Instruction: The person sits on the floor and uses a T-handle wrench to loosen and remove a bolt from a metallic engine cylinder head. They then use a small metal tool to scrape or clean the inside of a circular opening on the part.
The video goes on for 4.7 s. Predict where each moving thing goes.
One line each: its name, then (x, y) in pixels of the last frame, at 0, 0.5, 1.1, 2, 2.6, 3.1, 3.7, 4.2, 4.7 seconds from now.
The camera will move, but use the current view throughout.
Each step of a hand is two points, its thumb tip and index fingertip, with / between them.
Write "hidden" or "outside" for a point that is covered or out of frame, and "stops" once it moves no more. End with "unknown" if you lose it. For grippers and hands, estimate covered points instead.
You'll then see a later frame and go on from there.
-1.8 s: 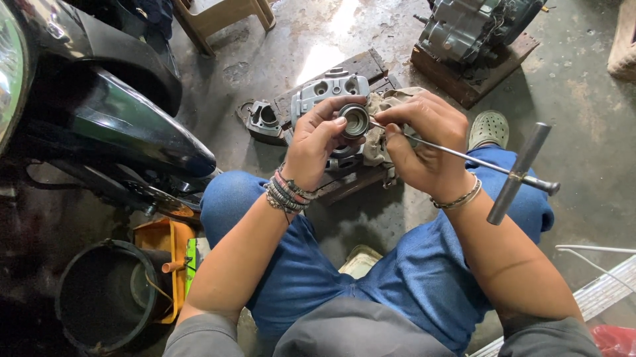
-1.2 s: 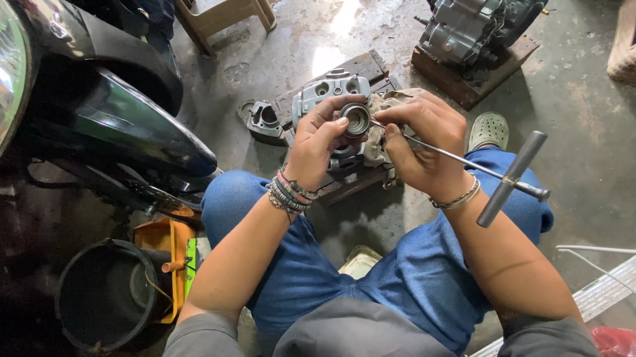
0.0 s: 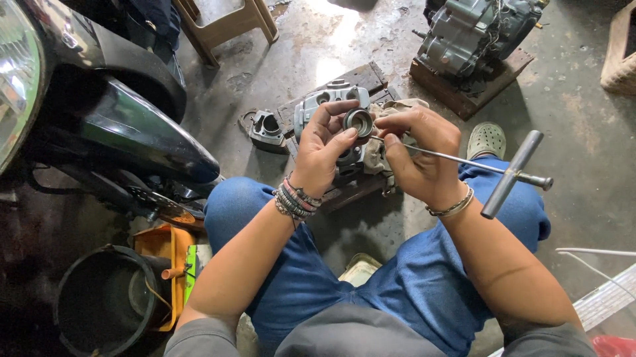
round metal cap: (358, 124) (361, 126) (359, 131) (362, 136) (357, 133) (354, 125) (347, 118) (356, 122) (356, 138)
metal T-handle wrench: (481, 166) (481, 169) (476, 180) (469, 183) (456, 188) (454, 189) (492, 177) (498, 174) (488, 181)
left hand: (352, 127)/(354, 99) (359, 134)/(355, 104) (354, 141)/(352, 111) (352, 137)/(351, 121) (350, 132)/(345, 117) (345, 121)/(342, 109) (334, 115)/(337, 92) (350, 127)/(351, 96) (358, 134)/(356, 116)
right hand: (386, 131)/(377, 124) (392, 127)/(381, 120) (392, 129)/(379, 121) (384, 129)/(375, 121) (383, 129)/(371, 120) (379, 132)/(367, 119) (401, 122)/(390, 113) (408, 118)/(399, 110) (397, 124)/(386, 116)

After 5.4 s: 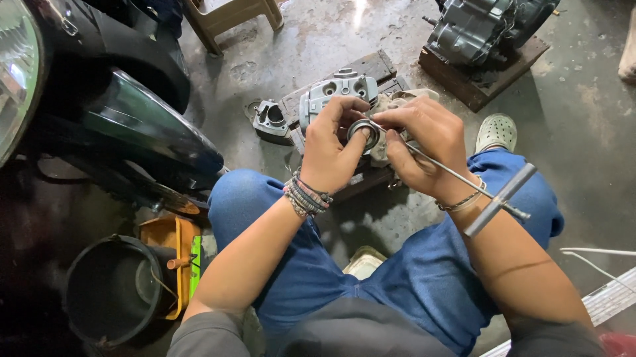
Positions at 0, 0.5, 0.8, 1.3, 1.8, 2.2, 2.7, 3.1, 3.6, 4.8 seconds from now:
round metal cap: (364, 134) (357, 129) (353, 124) (349, 123) (350, 122) (347, 116) (359, 122) stops
metal T-handle wrench: (471, 184) (460, 187) (464, 190) (451, 196) (453, 191) (479, 180) (477, 179) (460, 188) stops
left hand: (364, 129)/(366, 107) (358, 123)/(358, 105) (351, 120)/(349, 100) (350, 117)/(347, 99) (350, 117)/(348, 100) (349, 112)/(351, 91) (359, 116)/(354, 103) (357, 120)/(353, 109) (352, 115)/(344, 105) (358, 121)/(355, 111)
right hand: (390, 126)/(374, 117) (388, 128)/(373, 120) (388, 128)/(371, 121) (380, 134)/(363, 127) (384, 132)/(367, 125) (393, 127)/(377, 117) (397, 120)/(382, 113) (385, 130)/(370, 122) stops

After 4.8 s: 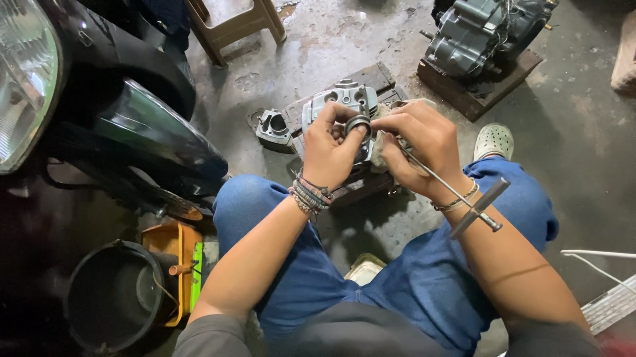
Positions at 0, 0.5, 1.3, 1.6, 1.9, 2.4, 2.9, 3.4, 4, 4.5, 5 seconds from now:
left hand: (359, 127)/(357, 118) (357, 126)/(353, 116) (356, 124)/(351, 116) (351, 120)/(346, 111) (352, 119)/(346, 111) (351, 120)/(346, 112) (356, 122)/(348, 114) (358, 122)/(349, 113) (353, 119)/(342, 113) (361, 123)/(354, 112) (357, 122)/(351, 111)

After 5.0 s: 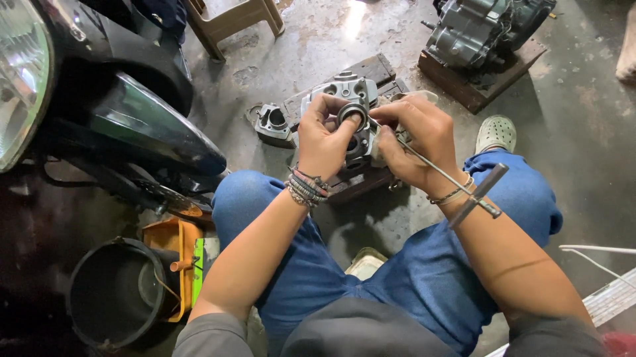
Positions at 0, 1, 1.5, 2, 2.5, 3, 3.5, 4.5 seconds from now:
round metal cap: (353, 116) (355, 118) (367, 130) (368, 135) (364, 134) (363, 133) (366, 134) (368, 139)
metal T-handle wrench: (453, 180) (453, 184) (461, 178) (479, 155) (491, 149) (491, 160) (473, 166) (480, 157)
left hand: (355, 116)/(349, 105) (357, 118)/(345, 110) (369, 129)/(360, 120) (368, 135)/(364, 125) (366, 135)/(361, 123) (366, 133)/(360, 121) (367, 134)/(362, 123) (367, 138)/(365, 126)
right hand: (385, 124)/(370, 114) (386, 124)/(372, 112) (386, 125)/(372, 115) (393, 126)/(380, 111) (399, 124)/(388, 107) (397, 124)/(386, 110) (388, 126)/(377, 113) (388, 127)/(376, 116)

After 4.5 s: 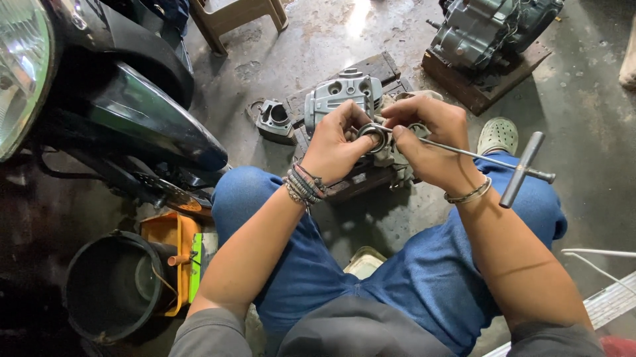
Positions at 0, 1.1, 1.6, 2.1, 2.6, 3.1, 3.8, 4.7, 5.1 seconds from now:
round metal cap: (373, 138) (371, 135) (372, 138) (368, 135) (372, 140) (363, 126) (355, 120) stops
metal T-handle wrench: (487, 159) (492, 158) (492, 157) (490, 165) (487, 159) (486, 172) (473, 183) (461, 184) (459, 187)
left hand: (372, 137)/(370, 124) (372, 136)/(369, 124) (372, 139)/(370, 126) (369, 136)/(366, 124) (373, 139)/(369, 127) (364, 126)/(358, 114) (355, 119)/(348, 109) stops
right hand: (395, 126)/(383, 115) (401, 125)/(390, 112) (398, 128)/(388, 114) (397, 127)/(387, 115) (394, 129)/(381, 117) (400, 121)/(389, 115) (392, 132)/(378, 124) stops

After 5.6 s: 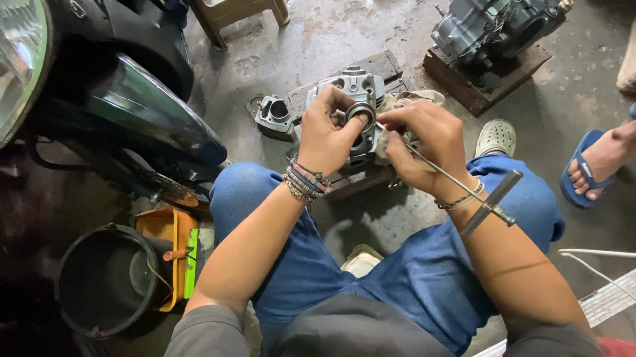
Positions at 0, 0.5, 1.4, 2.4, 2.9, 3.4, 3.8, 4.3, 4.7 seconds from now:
metal T-handle wrench: (463, 186) (462, 184) (469, 185) (470, 190) (474, 184) (488, 179) (491, 177) (474, 185) (468, 188)
left hand: (360, 117)/(353, 105) (367, 116)/(362, 92) (370, 124)/(370, 107) (373, 122)/(367, 110) (371, 121)/(366, 109) (371, 126)/(371, 114) (368, 128)/(370, 116) (371, 126)/(369, 114) (366, 120)/(361, 107)
right hand: (395, 129)/(379, 119) (396, 123)/(383, 113) (401, 123)/(387, 112) (402, 124)/(389, 113) (404, 125)/(389, 112) (406, 126)/(391, 115) (405, 125)/(390, 113) (399, 126)/(388, 117) (400, 125)/(385, 117)

